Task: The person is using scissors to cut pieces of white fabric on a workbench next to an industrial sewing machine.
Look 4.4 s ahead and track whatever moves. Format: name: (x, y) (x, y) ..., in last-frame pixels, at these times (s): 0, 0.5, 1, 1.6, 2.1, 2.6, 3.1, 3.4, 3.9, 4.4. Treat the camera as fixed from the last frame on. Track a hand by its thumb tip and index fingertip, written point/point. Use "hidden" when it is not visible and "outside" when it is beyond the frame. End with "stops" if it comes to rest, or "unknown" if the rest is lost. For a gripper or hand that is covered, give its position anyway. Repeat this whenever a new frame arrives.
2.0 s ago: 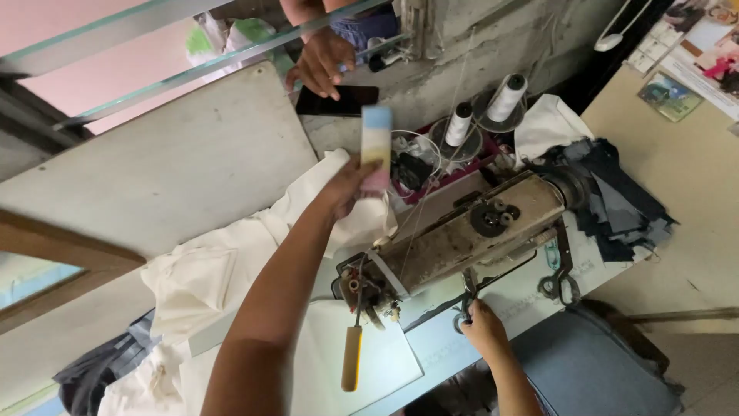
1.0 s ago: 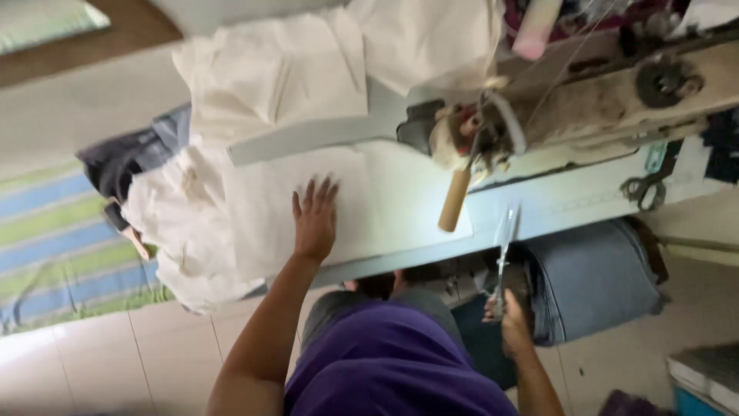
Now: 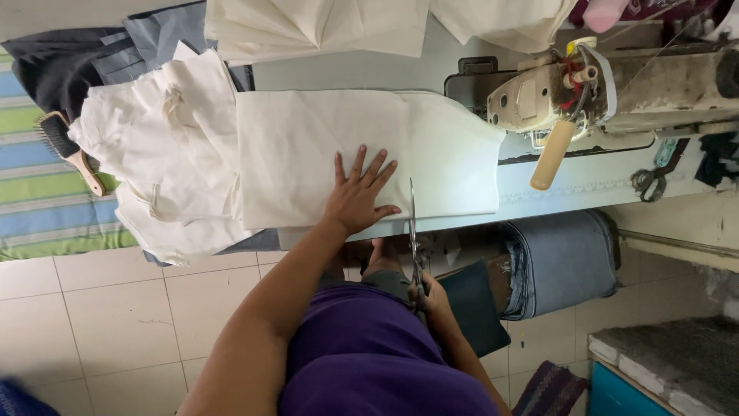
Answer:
large tailor's scissors: (413, 240) (415, 238) (416, 227) (412, 195) (413, 171) (430, 181) (549, 204) (465, 279) (444, 243) (442, 242)
folded white fabric panel: (352, 158) (351, 157) (345, 167) (343, 169) (332, 163) (328, 168) (370, 142) (382, 130) stops
wide white fabric offcut: hidden hidden hidden hidden (462, 167) (462, 167) (517, 175) stops
left hand: (400, 211)/(394, 162) (402, 213)/(392, 161) (404, 223)/(391, 166) (399, 226)/(388, 168) (398, 227)/(387, 167) (368, 174)/(347, 145) (394, 163)/(387, 131) (400, 154)/(398, 119) (416, 180)/(441, 187) (401, 174)/(402, 145)
right hand: (407, 286)/(413, 292) (405, 282)/(411, 287) (403, 263)/(412, 272) (397, 223)/(407, 236) (400, 199)/(413, 213) (418, 229)/(432, 234) (519, 231)/(534, 244) (463, 315)/(473, 313) (438, 278)/(450, 285) (435, 279)/(447, 284)

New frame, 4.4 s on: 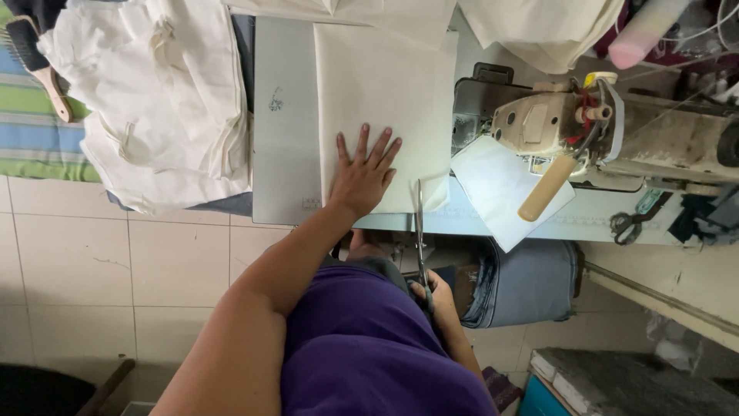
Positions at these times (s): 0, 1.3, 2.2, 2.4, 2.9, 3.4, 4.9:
large tailor's scissors: (420, 245) (418, 232) (415, 217) (415, 224) (413, 214) (414, 197) (419, 157)
folded white fabric panel: (385, 119) (390, 135) (388, 133) (388, 138) (389, 150) (385, 147) (377, 163)
left hand: (394, 170)/(401, 140) (408, 218)/(399, 159) (406, 220)/(396, 157) (406, 222)/(396, 158) (403, 180)/(396, 152) (401, 172)/(393, 131) (402, 154)/(393, 111)
right hand: (406, 280)/(416, 287) (403, 266)/(411, 272) (396, 254)/(408, 260) (399, 259)/(412, 266) (395, 250)/(407, 258) (393, 229)/(405, 240) (400, 184)/(411, 201)

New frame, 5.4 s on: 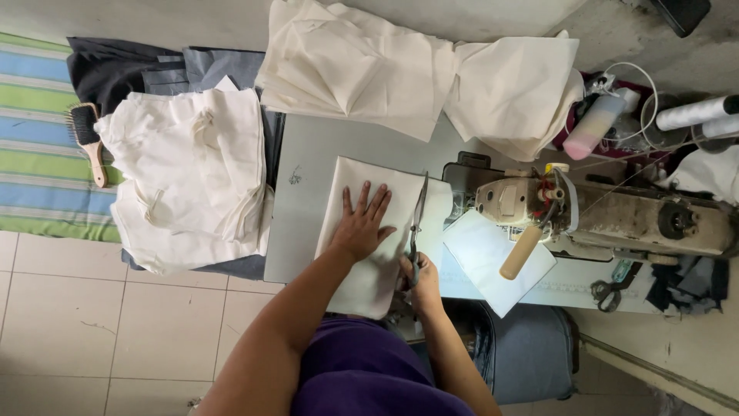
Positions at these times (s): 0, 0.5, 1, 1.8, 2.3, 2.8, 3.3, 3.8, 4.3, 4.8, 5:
large tailor's scissors: (415, 230) hidden hidden (413, 335) (414, 340) (412, 321) (407, 335) (405, 334) (412, 317) (412, 317) (422, 306)
folded white fabric panel: (372, 235) (336, 232) (351, 214) (358, 230) (371, 232) (371, 230) (372, 227) (372, 229) (370, 232) stops
wide white fabric offcut: (497, 261) (497, 261) (513, 267) (542, 276) stops
left hand: (395, 228)/(390, 193) (366, 204)/(370, 176) (325, 191)/(323, 182) (365, 274)/(379, 261) (379, 259)/(390, 234) (382, 260)/(390, 235) (379, 256)/(390, 233) (381, 257)/(391, 234) (396, 250)/(403, 227) (402, 264)/(407, 233) (403, 269)/(407, 236)

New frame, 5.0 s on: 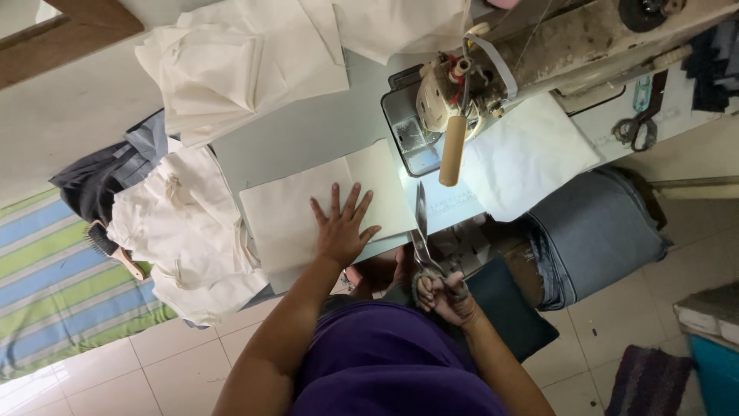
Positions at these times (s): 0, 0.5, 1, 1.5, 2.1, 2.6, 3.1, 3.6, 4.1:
large tailor's scissors: (423, 248) (416, 233) (409, 207) (429, 197) (416, 189) (383, 167) (387, 167) (405, 175) hidden
folded white fabric panel: (326, 211) (325, 217) (326, 221) (299, 214) (245, 35) (235, 53) stops
wide white fabric offcut: (531, 156) (531, 156) (531, 156) (531, 156) (531, 156) (534, 158) (284, 72) outside outside
left hand: (380, 225)/(370, 192) (381, 231)/(371, 196) (381, 239)/(371, 203) (328, 220)/(328, 199) (282, 36)/(263, 2) (346, 171)/(352, 163) (267, 107)/(241, 80) (210, 138)/(197, 119) (240, 269)/(234, 264)
right hand: (461, 274)/(426, 288) (450, 254)/(419, 272) (439, 229)/(412, 249) (431, 223)/(439, 232) (420, 224)/(436, 219) (483, 180)/(487, 164) (406, 216)/(402, 200) (417, 199)/(418, 172) unknown

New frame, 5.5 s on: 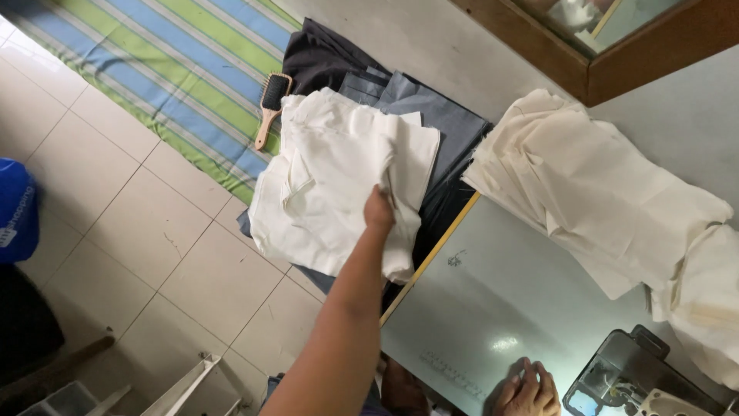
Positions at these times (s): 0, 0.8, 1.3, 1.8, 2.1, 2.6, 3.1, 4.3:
large white fabric sheet: hidden (338, 193) (330, 202) (330, 216) (408, 203) (476, 289) (474, 300) (475, 306)
bunch of white fabric scraps: (337, 185) (318, 204) stops
left hand: (380, 194)/(382, 193) (316, 228)/(316, 231) (325, 242)/(309, 249) (312, 223)/(302, 215) (480, 302)/(485, 298) (431, 370)/(458, 347) (444, 350)/(474, 351) (514, 358)/(517, 361)

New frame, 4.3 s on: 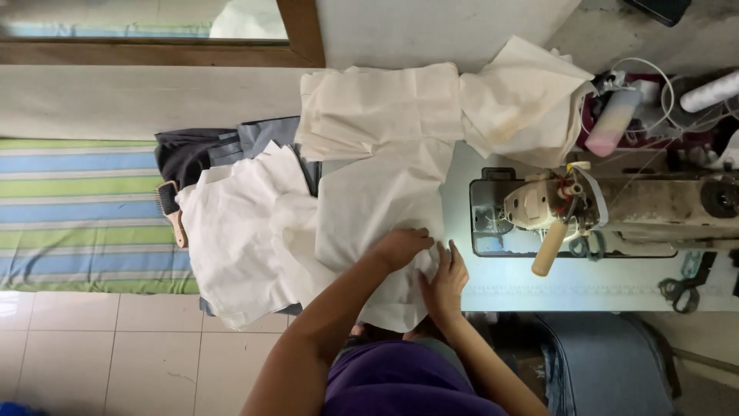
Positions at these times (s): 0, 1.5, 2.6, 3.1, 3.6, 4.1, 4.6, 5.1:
large white fabric sheet: (372, 231) (364, 221) (420, 269) (436, 263) (443, 260) (436, 265) (425, 264) (427, 259)
left hand: (422, 246)/(427, 247) (238, 275)/(255, 260) (352, 253)/(349, 243) (363, 226)/(353, 224) (365, 219)/(353, 212) (346, 222)/(343, 219) (336, 227)/(333, 218) (347, 214)/(335, 216)
right hand: (419, 271)/(440, 244) (525, 301)/(523, 288) (541, 282)/(538, 282) (551, 256)/(549, 247) (566, 259)/(564, 260) (563, 272)/(562, 262) (543, 251)/(545, 240) (548, 244)/(549, 247)

